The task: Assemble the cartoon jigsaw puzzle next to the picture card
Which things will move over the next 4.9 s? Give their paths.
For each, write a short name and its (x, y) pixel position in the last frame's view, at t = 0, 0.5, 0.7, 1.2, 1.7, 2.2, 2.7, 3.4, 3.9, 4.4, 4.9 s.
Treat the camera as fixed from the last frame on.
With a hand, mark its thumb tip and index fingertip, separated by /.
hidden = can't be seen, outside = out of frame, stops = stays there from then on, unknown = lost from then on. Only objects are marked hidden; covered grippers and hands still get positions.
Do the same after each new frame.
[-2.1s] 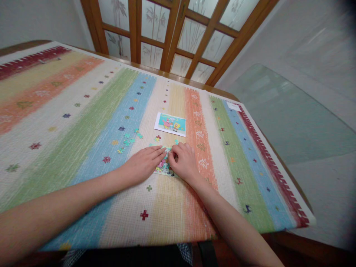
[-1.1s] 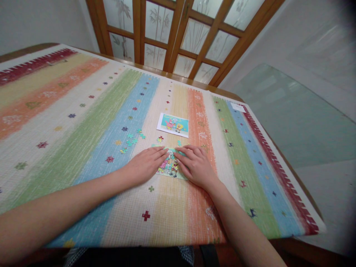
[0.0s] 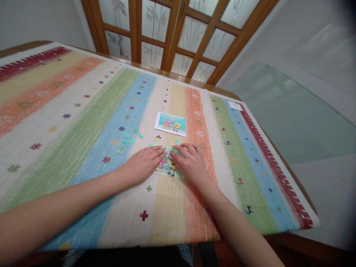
yellow cartoon puzzle piece: (158, 138) (158, 138) (158, 138) (158, 138) (158, 136) (173, 165) (174, 164) stops
left hand: (160, 163)/(167, 155) (160, 163)/(167, 155) (160, 164)/(167, 155) (152, 139)/(152, 138) (160, 140)/(156, 137) (170, 166)/(167, 164) (173, 167)/(166, 166) (173, 168)/(168, 167) (166, 168)/(173, 163) (165, 175)/(169, 164) (159, 164)/(168, 161)
right hand: (172, 157)/(170, 154) (175, 157)/(174, 156) (181, 153)/(178, 152) (189, 150)/(185, 148) (190, 150)/(186, 149) (180, 169)/(175, 169) (180, 172)/(176, 172) (179, 172)/(175, 172) (177, 170)/(174, 165) stops

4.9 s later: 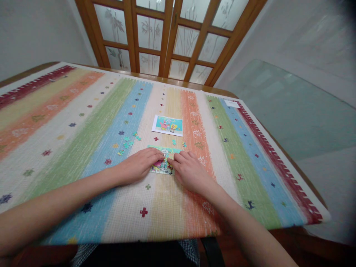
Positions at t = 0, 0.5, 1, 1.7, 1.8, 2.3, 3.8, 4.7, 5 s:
teal and yellow puzzle piece: hidden hidden hidden hidden hidden (131, 142) (171, 159) stops
left hand: (157, 163)/(166, 160) (157, 169)/(167, 161) (148, 156)/(153, 155) (123, 134)/(126, 134) (118, 136)/(120, 136) (129, 145)/(133, 143) (160, 178)/(166, 159) (162, 174)/(169, 156) (163, 174)/(168, 155)
right hand: (174, 167)/(171, 164) (176, 168)/(170, 164) (180, 160)/(174, 157) (190, 152)/(185, 149) (190, 152)/(184, 149) (179, 159)/(176, 156) (172, 163)/(170, 160) stops

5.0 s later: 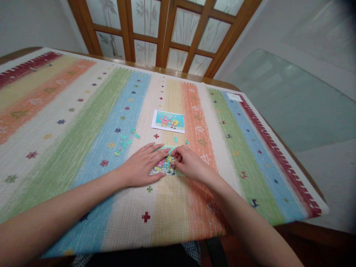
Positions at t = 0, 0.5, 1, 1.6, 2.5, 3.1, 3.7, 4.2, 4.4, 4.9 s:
teal and yellow puzzle piece: (171, 158) (169, 158) (168, 158) (169, 159) (166, 158) (183, 165) hidden hidden hidden hidden
left hand: (165, 175)/(170, 154) (165, 176)/(166, 161) (164, 175)/(165, 161) (164, 175)/(166, 163) (164, 176)/(173, 165) (163, 180)/(173, 160) (154, 175)/(167, 163) (155, 182)/(166, 166) (159, 187)/(171, 169) (159, 189)/(172, 170)
right hand: (174, 162)/(172, 157) (173, 160)/(172, 159) (171, 160)/(164, 158) (172, 160)/(166, 159) (171, 158)/(166, 159) (187, 167)/(183, 166) (179, 184)/(171, 168) (181, 190)/(170, 173) (181, 189)/(170, 175) (180, 187)/(170, 178)

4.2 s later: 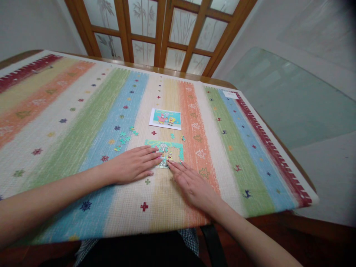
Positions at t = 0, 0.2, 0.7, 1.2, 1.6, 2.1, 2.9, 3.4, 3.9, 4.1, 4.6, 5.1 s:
left hand: (153, 175)/(163, 161) (157, 179)/(168, 163) (156, 181)/(169, 164) (157, 181)/(171, 166) (160, 182)/(172, 165) (160, 182)/(173, 170) (161, 183)/(176, 167) (159, 184)/(174, 170) (159, 183)/(174, 170) (160, 182)/(174, 171) (161, 180)/(172, 172) (155, 168)/(166, 160)
right hand: (177, 182)/(167, 166) (177, 181)/(167, 169) (176, 179)/(167, 171) (180, 184)/(168, 170) (186, 182)/(176, 167) (187, 182)/(176, 168) (187, 182)/(176, 168) (187, 182)/(177, 169) (187, 181)/(176, 168) (187, 181)/(176, 169) (187, 174)/(178, 168) (181, 170)/(170, 160)

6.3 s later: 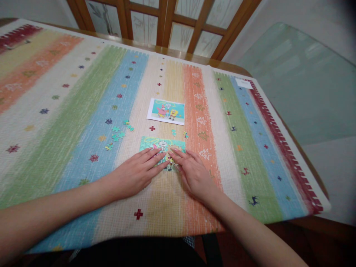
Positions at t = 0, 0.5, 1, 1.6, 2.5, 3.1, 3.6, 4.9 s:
teal and yellow puzzle piece: hidden hidden hidden (182, 158) (174, 155) (176, 151) (175, 152) (174, 154)
right hand: (181, 167)/(169, 155) (182, 167)/(168, 153) (183, 170)/(171, 156) (187, 158)/(184, 159) (176, 154)/(177, 157) (178, 152)/(177, 152) stops

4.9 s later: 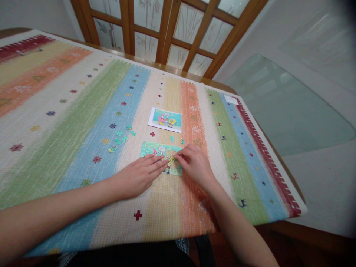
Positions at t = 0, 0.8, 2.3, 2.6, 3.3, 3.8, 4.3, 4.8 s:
teal puzzle piece: (112, 149) (112, 149) hidden hidden hidden (112, 145) (164, 164) (165, 165)
left hand: (153, 176)/(167, 168) (152, 176)/(166, 167) (147, 173)/(155, 156) (139, 170)/(144, 163) (113, 152)/(113, 146) (110, 146)/(113, 147) (158, 170)/(159, 167) (158, 165)/(161, 164)

